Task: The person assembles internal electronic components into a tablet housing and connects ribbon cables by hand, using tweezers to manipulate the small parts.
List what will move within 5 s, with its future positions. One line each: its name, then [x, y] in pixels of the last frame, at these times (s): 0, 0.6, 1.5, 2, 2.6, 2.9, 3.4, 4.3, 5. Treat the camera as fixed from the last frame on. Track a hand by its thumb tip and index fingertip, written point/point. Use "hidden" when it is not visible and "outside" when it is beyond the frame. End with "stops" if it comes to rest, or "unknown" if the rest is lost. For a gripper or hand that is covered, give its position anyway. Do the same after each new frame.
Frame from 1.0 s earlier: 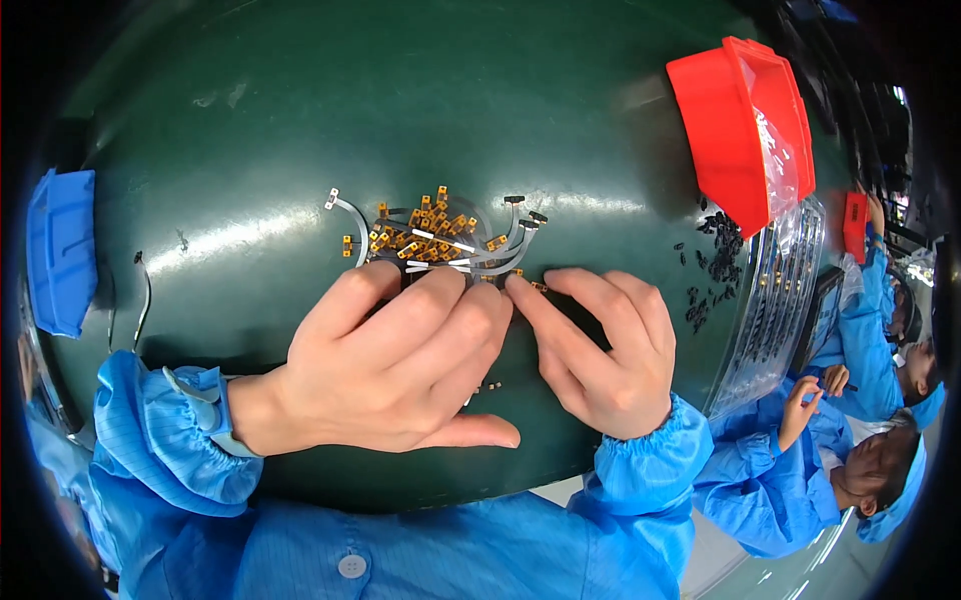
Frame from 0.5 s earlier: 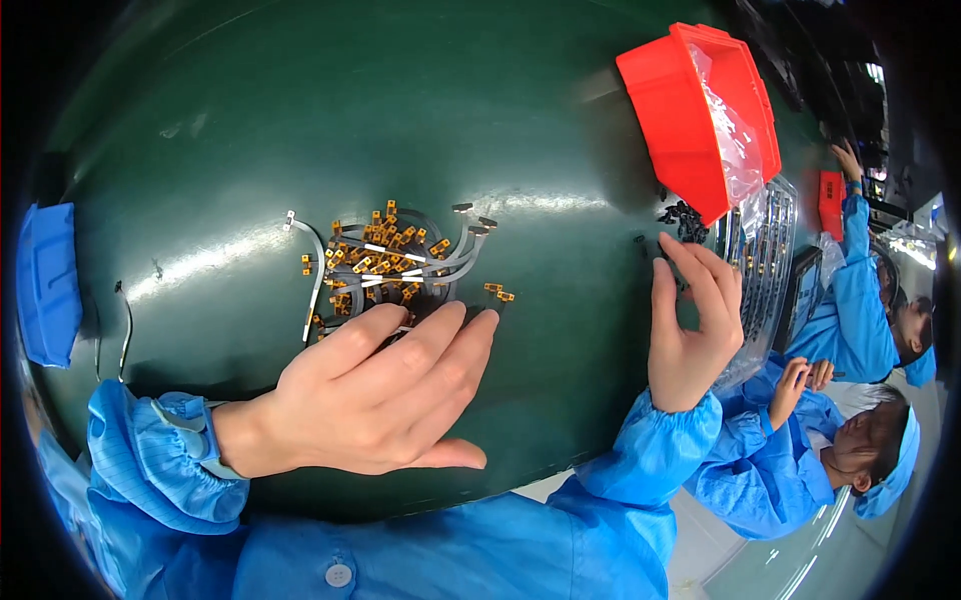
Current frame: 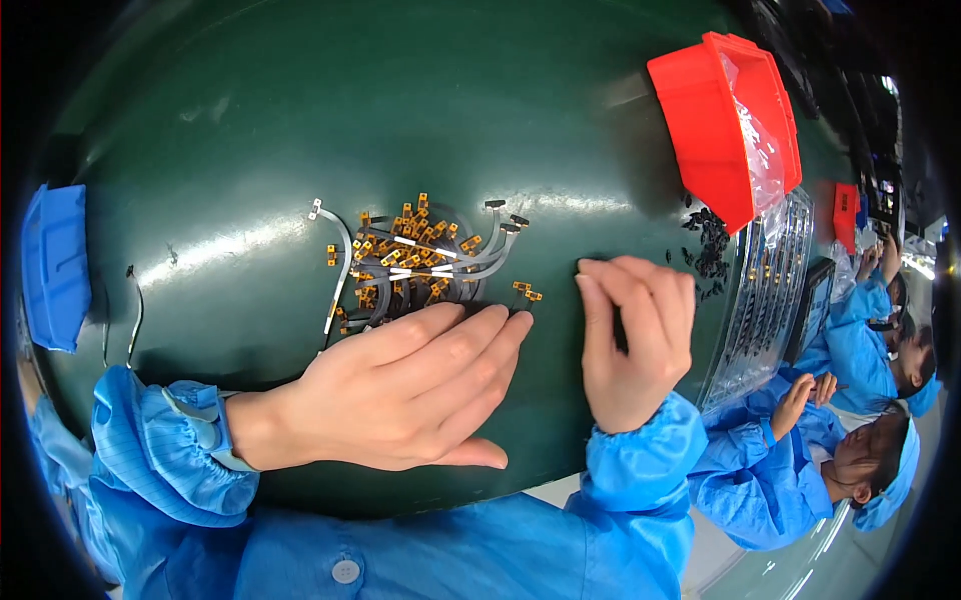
flex ribbon cable with gold tab: [533, 295] [550, 289] [552, 288] [549, 293] [547, 301] hidden hidden hidden hidden
flex ribbon cable with gold tab: [521, 286] [539, 280] [540, 278] [538, 280] [537, 278] [534, 280] [538, 285] [534, 287] [534, 296]
small black plastic cap: hidden hidden [563, 262] hidden hidden hidden hidden [546, 284] [547, 279]
left hand: [499, 453]/[492, 345] [516, 444]/[515, 340] [519, 443]/[517, 341] [522, 443]/[516, 341] [521, 439]/[515, 340] [514, 441]/[513, 342] [507, 435]/[513, 342] [503, 433]/[510, 344] [514, 433]/[511, 340]
right hand: [594, 280]/[600, 263] [601, 276]/[604, 264] [582, 285]/[594, 253] [563, 306]/[567, 283] [570, 318]/[562, 285] [563, 314]/[552, 292] [564, 313]/[558, 294] [568, 285]/[575, 274] [561, 317]/[545, 284]

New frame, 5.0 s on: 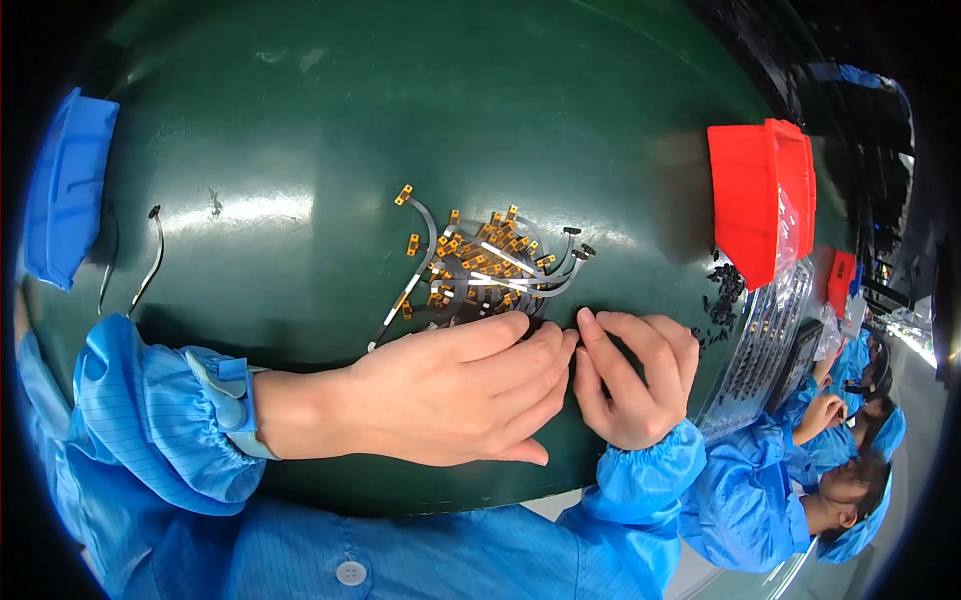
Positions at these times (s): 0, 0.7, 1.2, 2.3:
flex ribbon cable with gold tab: [575, 325] [582, 320] [575, 312] [568, 307]
left hand: [533, 445]/[545, 361] [532, 437]/[558, 363] [504, 427]/[535, 349] [502, 350]/[548, 235]
right hand: [588, 345]/[586, 316] [602, 334]/[615, 307] [578, 330]/[600, 314] [594, 335]/[610, 276]

